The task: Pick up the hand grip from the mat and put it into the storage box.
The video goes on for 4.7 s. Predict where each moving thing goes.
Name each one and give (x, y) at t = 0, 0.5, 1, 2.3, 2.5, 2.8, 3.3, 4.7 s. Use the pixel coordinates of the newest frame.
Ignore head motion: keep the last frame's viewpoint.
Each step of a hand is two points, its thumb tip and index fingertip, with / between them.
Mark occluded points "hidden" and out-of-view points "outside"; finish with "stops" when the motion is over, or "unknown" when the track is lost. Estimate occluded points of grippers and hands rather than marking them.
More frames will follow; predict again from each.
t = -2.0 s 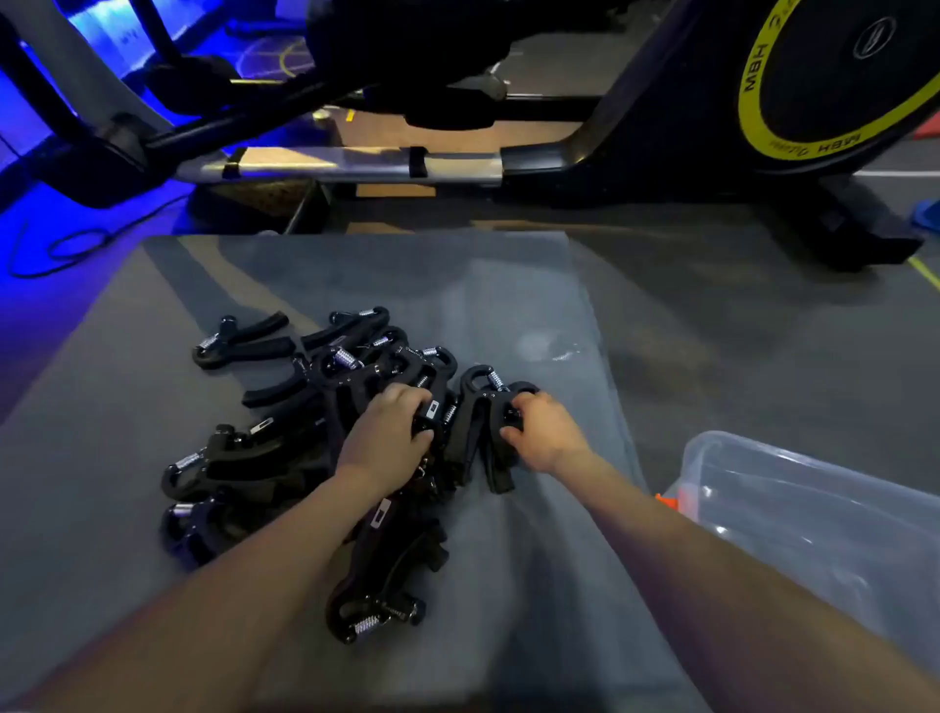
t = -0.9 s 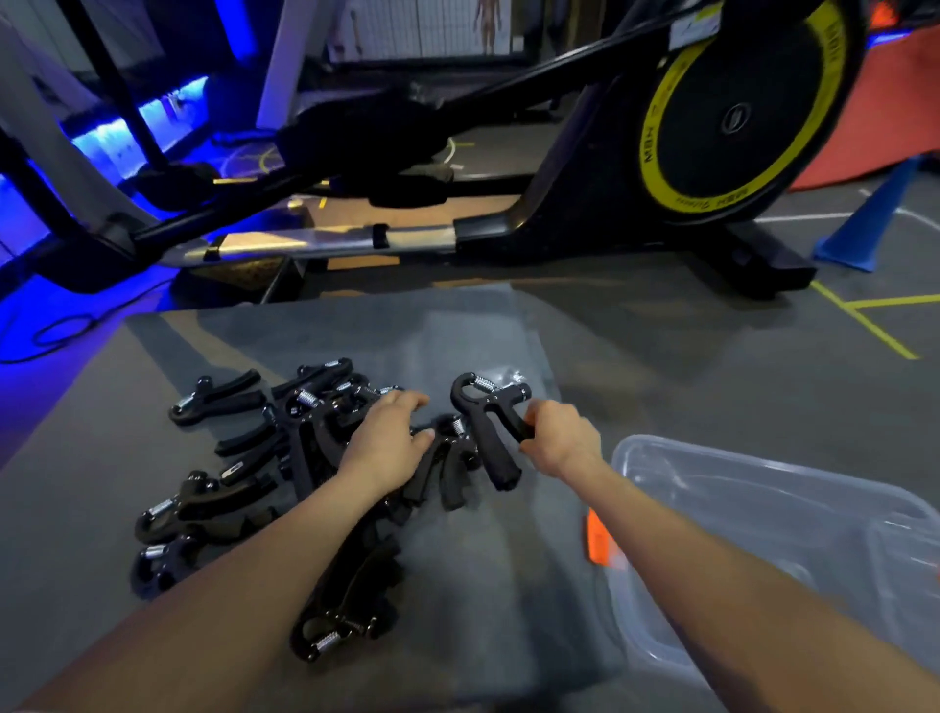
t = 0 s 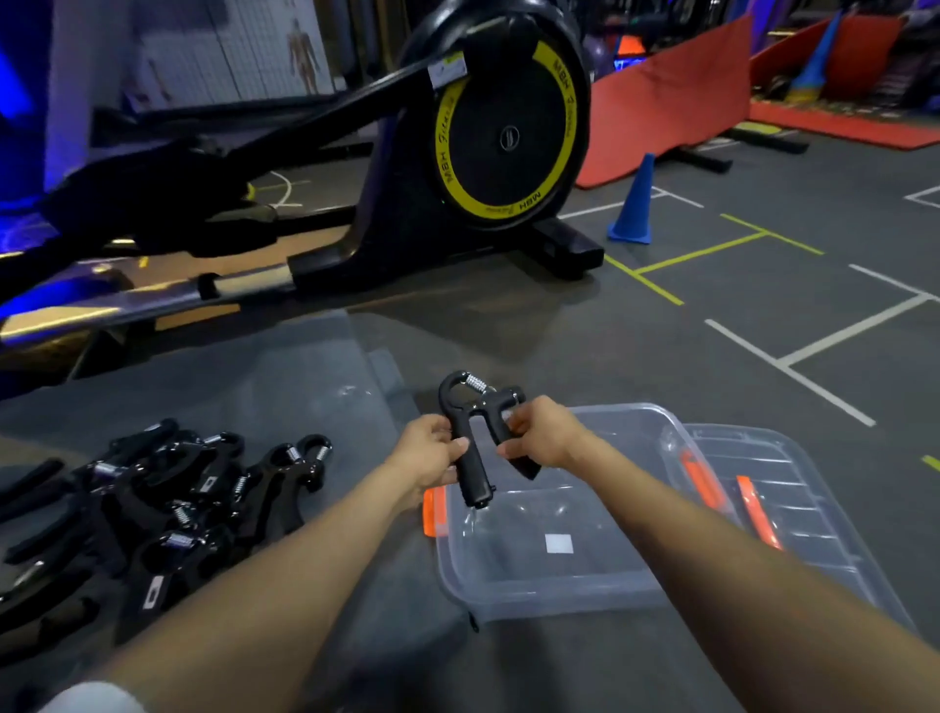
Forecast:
black hand grip: (482, 426) (490, 458) (504, 485) (444, 510) (444, 510) (444, 510) (444, 510) hidden
black hand grip: (276, 492) (276, 492) (276, 492) (276, 492) (279, 486) (285, 485) (401, 415) (476, 522)
left hand: (463, 445)/(456, 428) (479, 475)/(474, 461) (444, 466)/(448, 433) (284, 472)/(283, 451) (237, 502)/(236, 478) (234, 511)/(235, 489) (359, 460)/(360, 436) (458, 491)/(444, 449)
right hand: (498, 453)/(519, 453) (509, 491)/(514, 480) (517, 513)/(520, 508) (356, 445)/(360, 441) (290, 490)/(304, 495) (270, 517)/(294, 505) (412, 450)/(421, 441) (492, 506)/(490, 500)

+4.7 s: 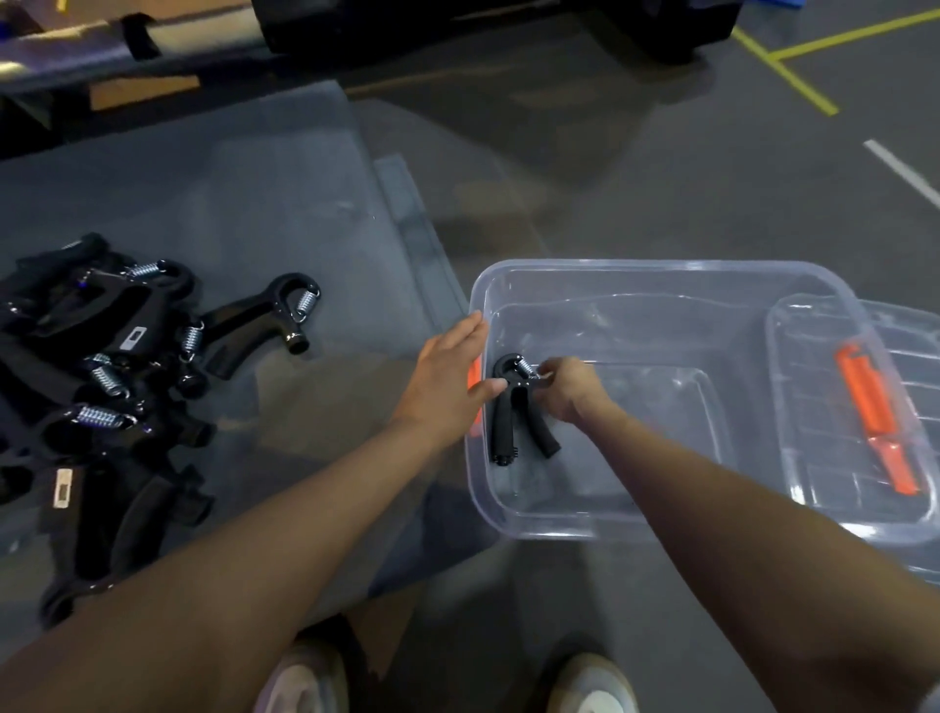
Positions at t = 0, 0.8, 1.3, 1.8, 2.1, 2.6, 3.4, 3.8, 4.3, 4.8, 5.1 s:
black hand grip: (88, 544) (88, 544) (101, 558) (363, 337) (579, 312) (613, 333) (562, 362) (522, 401) stops
left hand: (500, 377)/(483, 313) (44, 560)/(34, 506) (71, 596)/(72, 542) (288, 401)/(288, 349) (486, 353)/(489, 313) (582, 276)/(568, 322) (512, 339)/(513, 306) (486, 348)/(477, 310) (486, 350)/(475, 305) (339, 331)/(339, 297) (198, 354)/(199, 321)
right hand: (540, 390)/(536, 380) (157, 491)/(163, 442) (165, 521)/(162, 485) (439, 344)/(448, 318) (633, 337)/(655, 340) (644, 358)/(632, 329) (576, 398)/(581, 403) (547, 422)/(556, 402) (551, 429)/(545, 421) (425, 299)/(428, 290) (285, 327)/(306, 314)

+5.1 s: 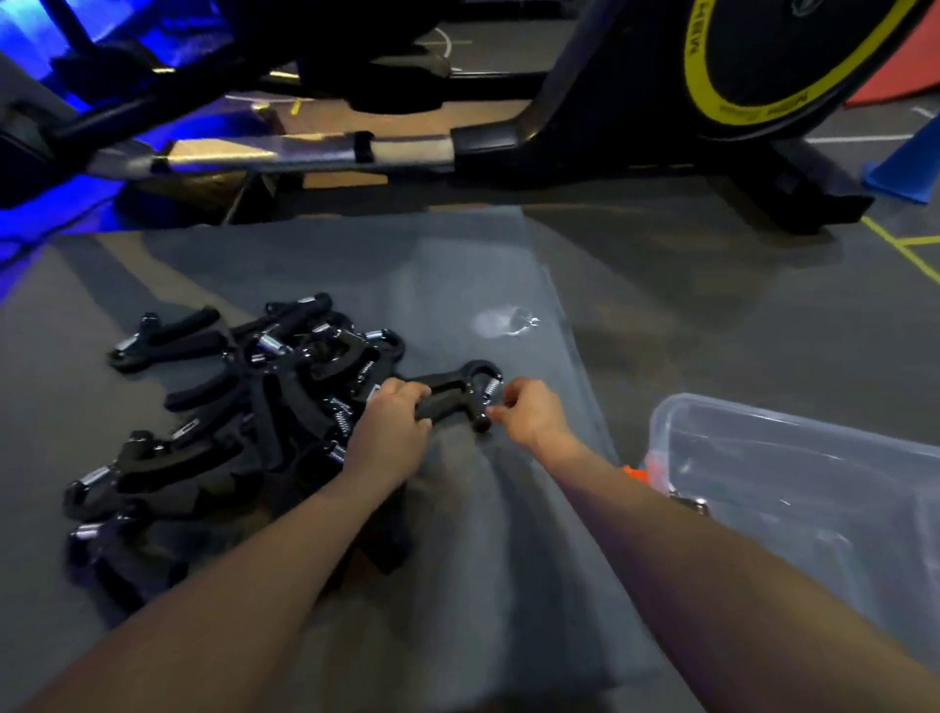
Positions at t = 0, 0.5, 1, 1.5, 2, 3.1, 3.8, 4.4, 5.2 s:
black hand grip: (458, 394) (457, 393) (530, 359) (696, 391) (757, 454) (673, 524) (685, 530) (696, 536) (696, 536)
black hand grip: (329, 497) (329, 497) (329, 497) (329, 497) (329, 497) (329, 497) (337, 504) (344, 509) (613, 444)
left hand: (427, 421)/(427, 391) (417, 406)/(418, 382) (497, 368)/(492, 353) (680, 409)/(667, 413) (749, 474)/(741, 489) (672, 480)/(656, 432) (405, 466)/(396, 421) (281, 530)/(276, 491) (540, 462)/(531, 417)
right hand: (488, 411)/(500, 401) (478, 411)/(494, 406) (568, 366)/(574, 366) (749, 383)/(779, 372) (762, 509)/(780, 508) (705, 552)/(690, 537) (464, 419)/(484, 395) (359, 504)/(389, 464) (645, 407)/(670, 408)

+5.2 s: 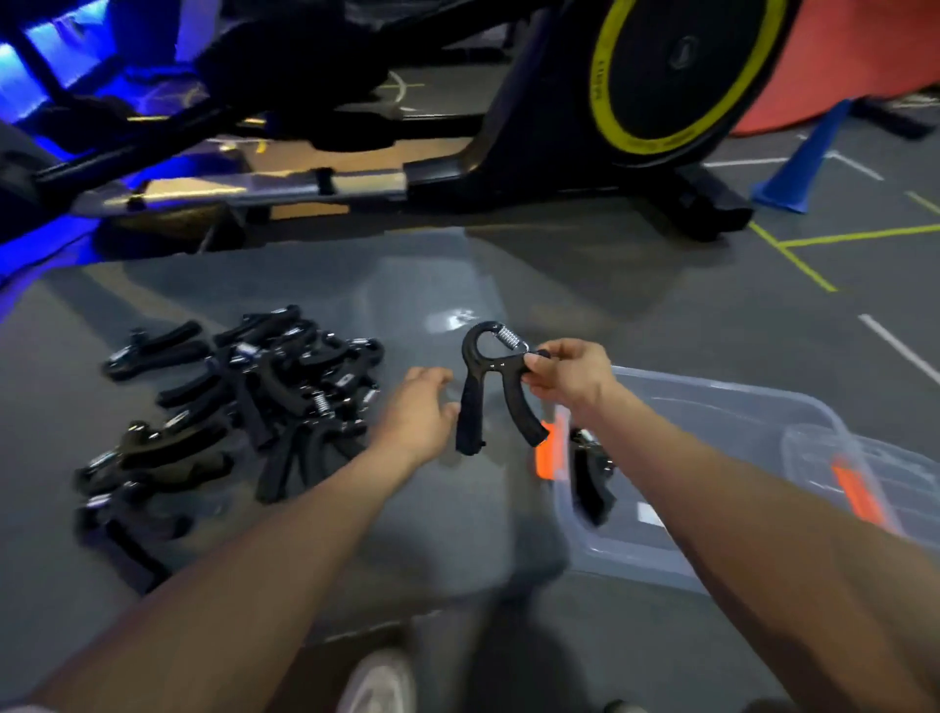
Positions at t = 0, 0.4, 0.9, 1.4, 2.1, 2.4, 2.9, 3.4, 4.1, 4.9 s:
black hand grip: (499, 382) (676, 434) (653, 466) (637, 488) stops
black hand grip: (301, 451) (301, 451) (301, 451) (301, 451) (301, 451) (301, 451) (309, 452) (312, 456) (548, 333) (664, 472)
left hand: (454, 404)/(449, 375) (623, 434)/(620, 407) (615, 477)/(610, 442) (605, 487)/(597, 441) (590, 405)/(586, 385) (443, 394)/(435, 367) (277, 470)/(255, 450) (297, 490)/(279, 497) (543, 382)/(511, 369) (612, 491)/(611, 443)
right hand: (525, 360)/(537, 355) (698, 419)/(716, 417) unknown

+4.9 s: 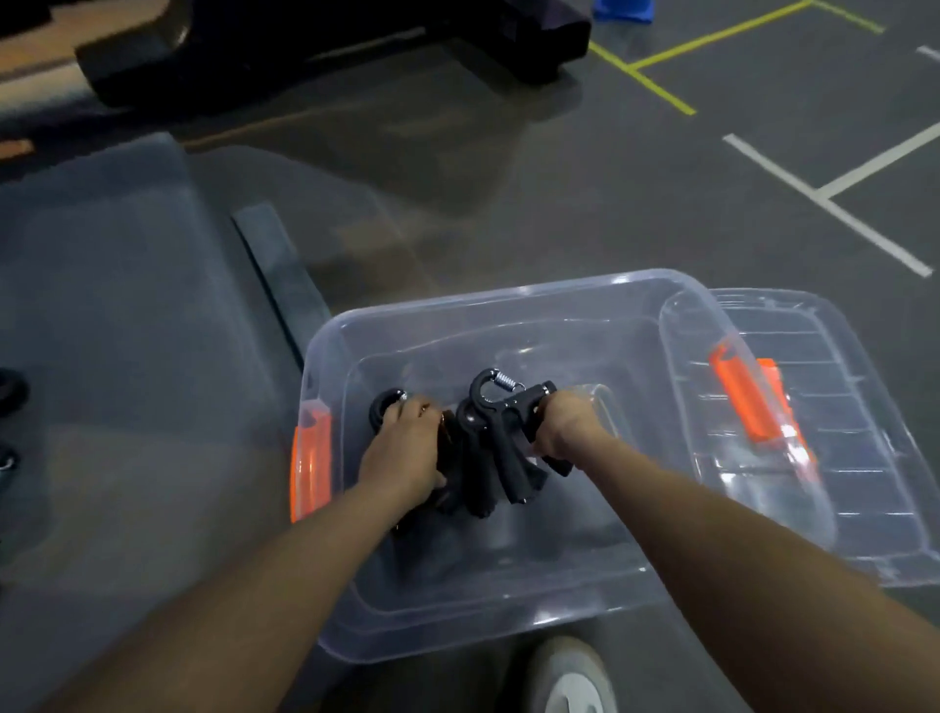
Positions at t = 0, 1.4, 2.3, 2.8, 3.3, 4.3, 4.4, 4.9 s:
black hand grip: (511, 426) hidden hidden (485, 473) (485, 473) hidden hidden hidden
black hand grip: hidden hidden outside (142, 341) (506, 394) (490, 440) (490, 441) (489, 454)
left hand: (445, 477)/(438, 405) outside outside (132, 407)/(104, 381) (447, 433)/(433, 381) (441, 491)/(419, 411) (439, 484)/(423, 425) (29, 474)/(38, 412)
right hand: (532, 432)/(539, 423) outside outside (185, 426)/(183, 420) (542, 433)/(554, 421) (512, 457)/(516, 434) (504, 440)/(503, 429) (125, 410)/(157, 367)

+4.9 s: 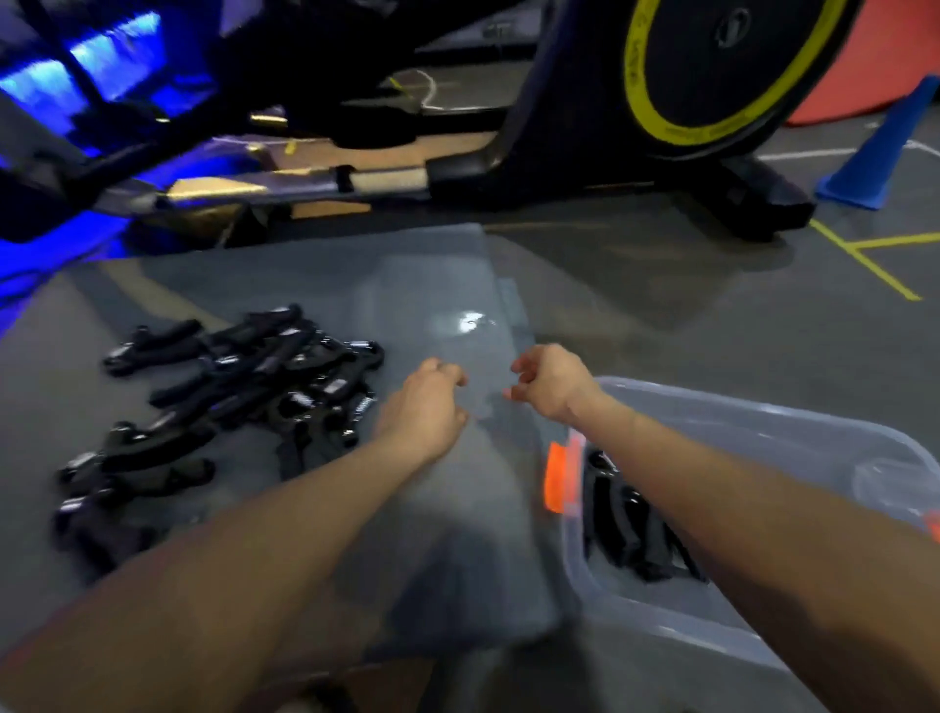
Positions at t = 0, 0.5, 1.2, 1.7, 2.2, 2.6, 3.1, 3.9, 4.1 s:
black hand grip: (341, 375) (343, 364) (362, 337) (430, 321) (642, 385) (714, 475) (687, 515) (672, 527) (672, 527)
left hand: (461, 409)/(464, 377) (269, 418)/(266, 394) (323, 377)/(316, 360) (417, 329)/(435, 325) (635, 383)/(608, 396) (670, 495)/(659, 454) (630, 534)/(624, 470) (584, 425)/(587, 396) (464, 399)/(462, 364)
right hand: (503, 393)/(514, 374) (325, 384)/(339, 391) (364, 367)/(369, 365) (445, 371)/(435, 365) (658, 427)/(705, 421) (738, 505)/(744, 499) (710, 536)/(707, 524) (622, 411)/(631, 396) (507, 374)/(525, 357)

